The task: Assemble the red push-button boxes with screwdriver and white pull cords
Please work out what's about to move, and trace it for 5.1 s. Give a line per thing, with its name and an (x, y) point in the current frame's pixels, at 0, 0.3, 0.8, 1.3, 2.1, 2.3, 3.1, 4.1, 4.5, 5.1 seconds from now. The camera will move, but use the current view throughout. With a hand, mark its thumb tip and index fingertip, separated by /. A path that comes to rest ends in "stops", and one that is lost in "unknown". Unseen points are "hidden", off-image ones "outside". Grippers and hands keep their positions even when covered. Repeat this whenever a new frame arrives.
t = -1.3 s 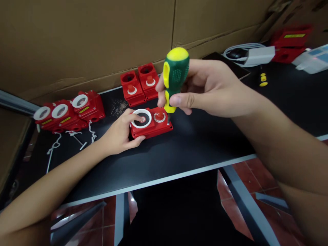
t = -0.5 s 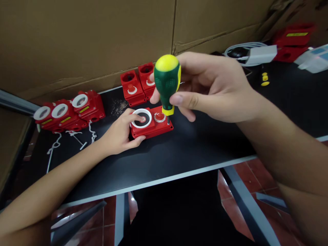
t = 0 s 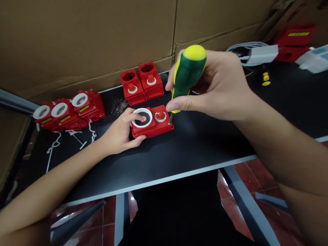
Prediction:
green and yellow screwdriver: (184, 82) (181, 81) (188, 83) (173, 85) (179, 83) (179, 82) (184, 79) (181, 80) (188, 83) (181, 80)
right hand: (157, 117)/(171, 92) (161, 105)/(162, 84) (160, 116)/(169, 90) (164, 107)/(166, 84) (160, 122)/(166, 101) (163, 117)/(171, 104) (170, 107)/(168, 105) (174, 109)/(167, 103) (159, 119)/(163, 104) (168, 116)/(165, 102)

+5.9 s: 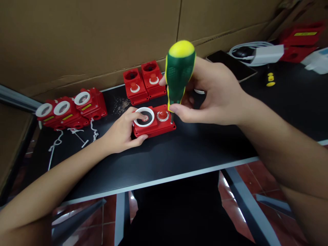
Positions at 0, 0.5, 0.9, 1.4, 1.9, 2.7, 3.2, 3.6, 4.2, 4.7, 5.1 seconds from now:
green and yellow screwdriver: (178, 79) (201, 79) (196, 75) (181, 68) (170, 71) (184, 111) (181, 116) (185, 114) (179, 122) stops
black square part with pink center: (145, 118) (145, 118) (145, 118) (144, 118) (145, 118) (144, 117) (145, 118) (144, 118) (142, 113) stops
left hand: (146, 137)/(144, 121) (146, 136)/(145, 120) (146, 136)/(145, 120) (147, 135)/(146, 121) (148, 135)/(147, 120) (146, 135)/(147, 119) (146, 136)/(147, 119) (146, 135)/(147, 119) (142, 133)/(143, 115) stops
right hand: (168, 114)/(165, 93) (162, 114)/(163, 97) (165, 103)/(166, 85) (172, 98)/(159, 75) (166, 107)/(151, 84) (174, 120)/(177, 124) (178, 123)/(176, 124) (181, 120)/(173, 115) (173, 123)/(168, 119) (175, 116)/(167, 115) (174, 115)/(168, 113)

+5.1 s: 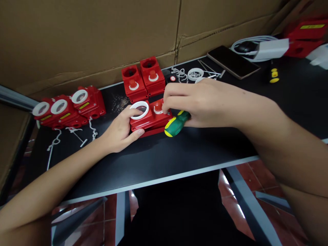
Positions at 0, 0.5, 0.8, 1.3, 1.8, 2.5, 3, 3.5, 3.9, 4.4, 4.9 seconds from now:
green and yellow screwdriver: (179, 122) (179, 121) (180, 120) (173, 125) (169, 129) (166, 131) (166, 130) (166, 131) (164, 131) (163, 133) (169, 131)
right hand: (174, 113)/(168, 112) (173, 120)/(171, 120) (175, 123)/(173, 124) (175, 120)/(172, 120) (175, 113)/(170, 117) (177, 110)/(173, 117) (176, 112)/(175, 117) (172, 112)/(172, 117) (173, 110)/(169, 117) (171, 110)/(170, 117) (171, 118)/(166, 118)

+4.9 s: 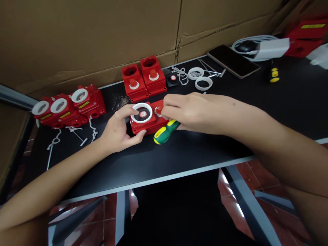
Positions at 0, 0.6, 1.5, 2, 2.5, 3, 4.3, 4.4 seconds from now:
green and yellow screwdriver: (169, 131) (167, 127) (207, 52) (202, 52) (178, 87) (170, 98) hidden hidden
red box lid with white ring: (152, 115) (152, 114) (152, 115) (153, 114) (152, 113) (150, 112) (164, 154) (164, 154)
red box base: (152, 130) (152, 130) (152, 130) (152, 130) (152, 130) (152, 130) (153, 121) (153, 120)
left hand: (143, 132)/(138, 114) (143, 131)/(138, 115) (143, 132)/(139, 115) (143, 130)/(136, 114) (145, 131)/(133, 114) (145, 133)/(131, 116) (153, 161)/(144, 157) (153, 160)/(147, 157)
right hand: (171, 117)/(166, 117) (173, 124)/(168, 118) (196, 57)/(199, 53) (188, 62)/(196, 59) (177, 92)/(178, 89) (170, 98)/(174, 93) (160, 128)/(156, 115) (158, 125)/(156, 113)

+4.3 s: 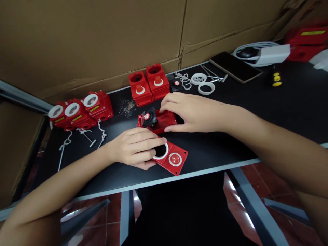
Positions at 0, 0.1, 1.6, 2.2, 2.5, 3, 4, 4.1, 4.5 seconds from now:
red box lid with white ring: (169, 155) (169, 155) (163, 147) (161, 151) stops
red box base: (158, 123) (158, 122) (162, 126) stops
black square part with pink center: (149, 118) (149, 118) (153, 113) (153, 112) (164, 83) (174, 67) (173, 82) (173, 82) (176, 86)
left hand: (158, 162)/(150, 158) (157, 162)/(152, 158) (154, 153)/(153, 154) (151, 153)/(155, 141) (150, 150)/(154, 138) (148, 152)/(153, 143) stops
right hand: (164, 130)/(161, 118) (163, 127)/(161, 116) (152, 117)/(146, 118) (154, 115)/(151, 114) (164, 84)/(167, 87) (171, 71)/(170, 68) (175, 85)/(176, 84) (176, 88)/(176, 86) (174, 94)/(174, 88)

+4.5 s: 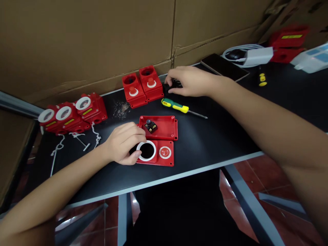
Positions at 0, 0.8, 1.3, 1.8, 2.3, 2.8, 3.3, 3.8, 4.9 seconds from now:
red box lid with white ring: (156, 152) (157, 143) (156, 138) (159, 139) (158, 129) stops
red box base: (158, 128) (159, 120) (154, 113) (149, 115) (145, 109) stops
left hand: (142, 153)/(146, 144) (153, 154)/(149, 139) (155, 147)/(146, 131) (146, 148)/(151, 133) (152, 141)/(146, 122) (154, 143)/(149, 123) (154, 146)/(147, 126) stops
right hand: (168, 95)/(168, 89) (170, 86)/(173, 88) (148, 146)/(153, 132) (166, 120)/(167, 120) (152, 123)/(158, 118) (152, 137)/(158, 123) (150, 138)/(157, 123) (149, 142)/(154, 127) (148, 139)/(153, 124)

